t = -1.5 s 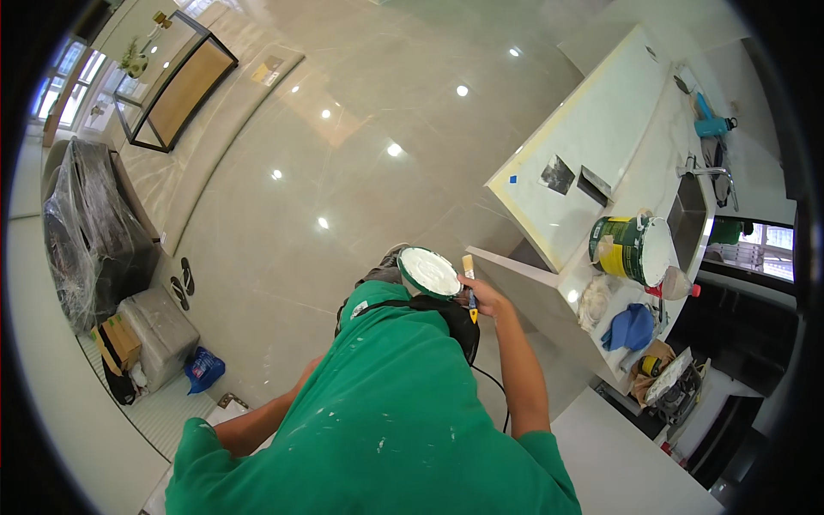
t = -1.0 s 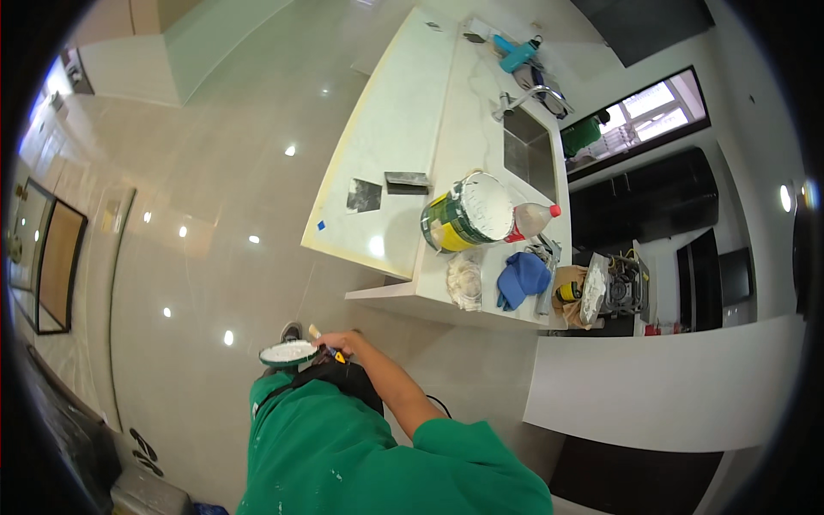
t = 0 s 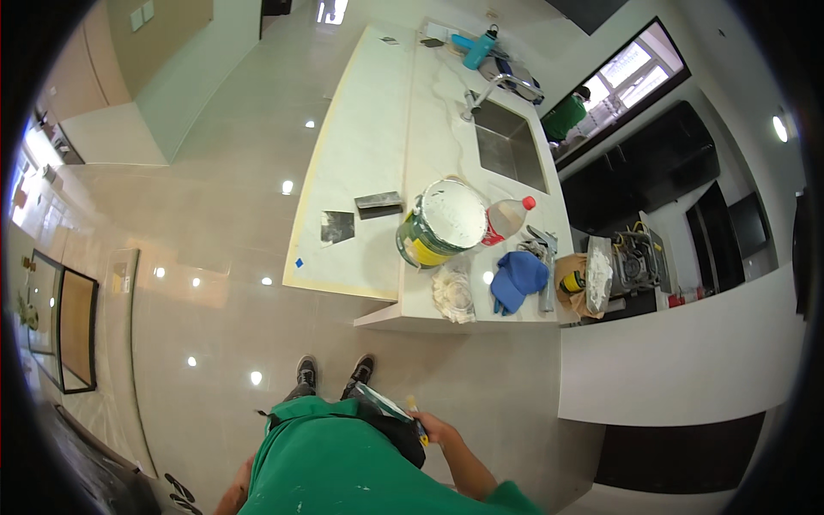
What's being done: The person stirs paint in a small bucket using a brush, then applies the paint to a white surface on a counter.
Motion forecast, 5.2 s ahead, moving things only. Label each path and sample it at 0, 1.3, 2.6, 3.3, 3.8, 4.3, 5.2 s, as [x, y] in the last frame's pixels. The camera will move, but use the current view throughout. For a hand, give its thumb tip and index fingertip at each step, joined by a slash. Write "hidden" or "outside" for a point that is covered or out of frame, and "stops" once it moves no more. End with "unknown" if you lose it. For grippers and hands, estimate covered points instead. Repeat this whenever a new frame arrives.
round green-rimmed paint lid: [384, 402] [389, 331] [328, 222] [404, 199] [441, 207] [414, 224] [380, 237]
paintbrush with blue and yellow handle: [418, 424] [490, 344] [438, 229] [508, 215] [495, 211] [496, 202] [472, 221]
left hand: [259, 444]/[270, 452] [341, 304]/[371, 306] [284, 205]/[307, 205] [362, 179]/[380, 186] [408, 186]/[418, 195] [370, 206]/[387, 212] [339, 208]/[357, 215]
right hand: [405, 412]/[404, 421] [478, 344]/[476, 355] [445, 235]/[444, 236] [522, 223]/[519, 221] [501, 229]/[498, 213] [511, 213]/[510, 204] [483, 221]/[482, 221]

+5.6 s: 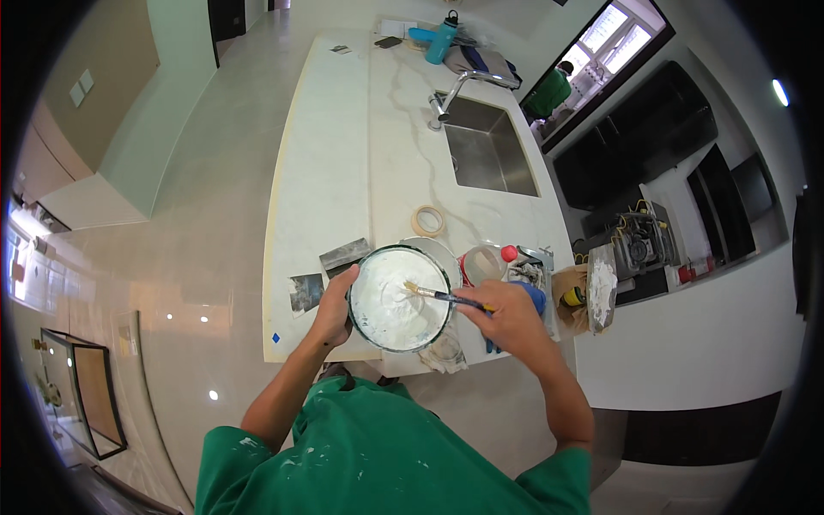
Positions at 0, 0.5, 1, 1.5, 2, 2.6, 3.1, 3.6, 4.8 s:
round green-rimmed paint lid: [399, 299] [399, 305] [393, 329] [487, 403] [571, 456] [633, 401] [658, 352] [651, 297] [558, 210]
paintbrush with blue and yellow handle: [447, 297] [453, 305] [464, 326] [556, 418] [610, 477] [666, 425] [684, 366] [672, 285] [565, 126]
left hand: [351, 265]/[372, 269] [354, 276]/[374, 276] [349, 292]/[371, 297] [481, 357]/[484, 366] [587, 419]/[579, 428] [642, 369]/[637, 382] [660, 325]/[657, 336] [644, 276]/[644, 280] [564, 234]/[555, 224]
right hand: [470, 307]/[468, 292] [483, 322]/[469, 306] [490, 345]/[478, 326] [563, 436]/[566, 424] [611, 489]/[618, 479] [669, 434]/[672, 425] [691, 365]/[688, 367] [680, 281]/[677, 283] [561, 129]/[558, 134]

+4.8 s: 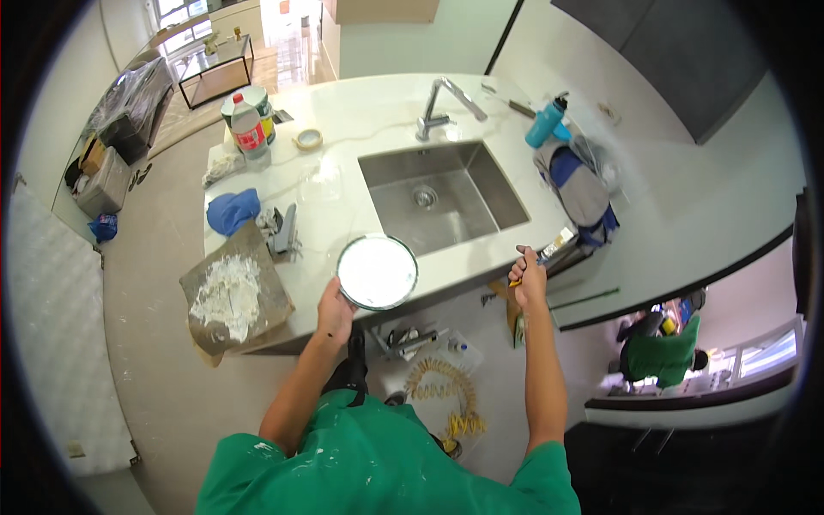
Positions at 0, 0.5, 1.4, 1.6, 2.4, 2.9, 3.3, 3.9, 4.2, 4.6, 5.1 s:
round green-rimmed paint lid: [377, 272] [437, 221] [452, 189] [456, 187] [458, 187] [456, 184] [456, 183] [456, 183] [455, 182] [455, 185] [450, 188]
paintbrush with blue and yellow handle: [542, 256] [513, 151] hidden hidden hidden hidden hidden hidden hidden hidden hidden
left hand: [335, 277]/[353, 270] [405, 223]/[414, 222] [427, 186]/[433, 187] [429, 185]/[435, 186] [430, 183]/[436, 185] [430, 181]/[436, 182] [428, 181]/[434, 182] [428, 180]/[435, 182] [428, 179]/[434, 181] [428, 181]/[433, 184] [424, 184]/[427, 186]
right hand: [527, 248]/[518, 251] [497, 154]/[495, 157] [454, 132]/[452, 130] [455, 131]/[453, 131] [455, 132]/[453, 132] [456, 133]/[454, 133] [457, 134]/[454, 134] [457, 133]/[455, 132] [457, 130]/[454, 129] stops

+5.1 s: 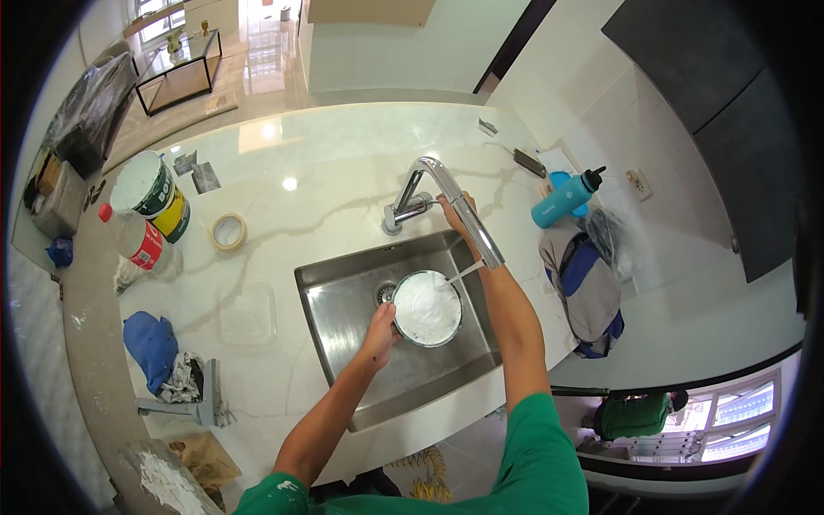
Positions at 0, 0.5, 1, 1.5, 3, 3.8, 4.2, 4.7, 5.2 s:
round green-rimmed paint lid: [426, 309] [381, 315] [376, 294] [368, 299] [382, 358] [364, 375] [296, 379] [278, 398] [278, 397]
paintbrush with blue and yellow handle: hidden [449, 188] [529, 323] [540, 403] [425, 371] [384, 403] [332, 396] [313, 417] [315, 416]
left hand: [390, 306]/[395, 301] [342, 313]/[350, 307] [341, 298]/[348, 293] [346, 299]/[348, 296] [337, 372]/[348, 359] [312, 389]/[327, 374] [251, 403]/[265, 384] [234, 423]/[246, 404] [236, 421]/[248, 404]
right hand: [438, 200]/[439, 197] [442, 204]/[441, 209] [515, 323]/[507, 319] [528, 402]/[522, 397] [444, 380]/[433, 368] [412, 416]/[397, 402] [452, 239]/[452, 234] [450, 188]/[443, 190] [452, 271]/[444, 276]

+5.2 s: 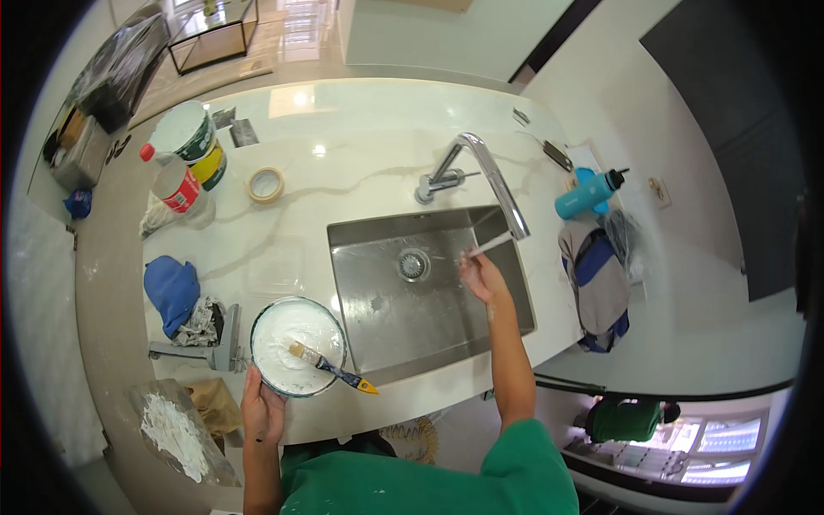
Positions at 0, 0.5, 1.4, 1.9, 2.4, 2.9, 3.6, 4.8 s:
round green-rimmed paint lid: [297, 346] [304, 356] [300, 356] [299, 353] [308, 347] [316, 349] [320, 358] outside
paintbrush with blue and yellow handle: [331, 368] [334, 377] [331, 378] [330, 376] [339, 370] [344, 371] [351, 378] outside
left hand: [252, 366]/[266, 351] [258, 376]/[270, 358] [253, 374]/[266, 357] [253, 372]/[266, 356] [264, 365]/[276, 348] [272, 366]/[284, 351] [273, 375]/[287, 360] outside
right hand: [475, 246]/[467, 250] [462, 238]/[457, 244] [456, 234]/[454, 244] [454, 232]/[451, 236] [478, 174]/[473, 175] [465, 154]/[461, 160] [460, 304]/[466, 290] outside

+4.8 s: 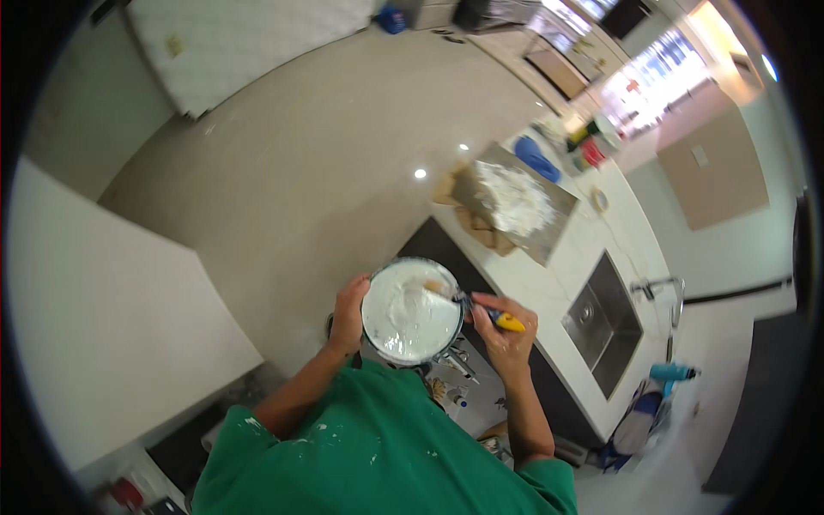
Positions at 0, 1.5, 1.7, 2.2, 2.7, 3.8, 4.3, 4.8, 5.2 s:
round green-rimmed paint lid: [412, 310] [279, 46] [300, 28] [384, 9] [447, 2] [554, 28] [594, 56] [626, 87] [643, 111]
paintbrush with blue and yellow handle: [472, 305] [312, 27] [325, 17] outside outside [574, 25] [605, 53] [634, 86] [652, 113]
left hand: [363, 283]/[379, 282] [250, 50]/[259, 50] [273, 29]/[282, 30] [363, 1]/[369, 4] outside [548, 20]/[550, 25] [591, 50]/[591, 53] [627, 85]/[627, 87] [644, 107]/[644, 108]
right hand: [476, 310]/[478, 299] [311, 28]/[312, 25] [328, 16]/[329, 14] outside outside [574, 26]/[575, 24] [606, 54]/[607, 54] [636, 86]/[634, 87] [657, 116]/[654, 116]

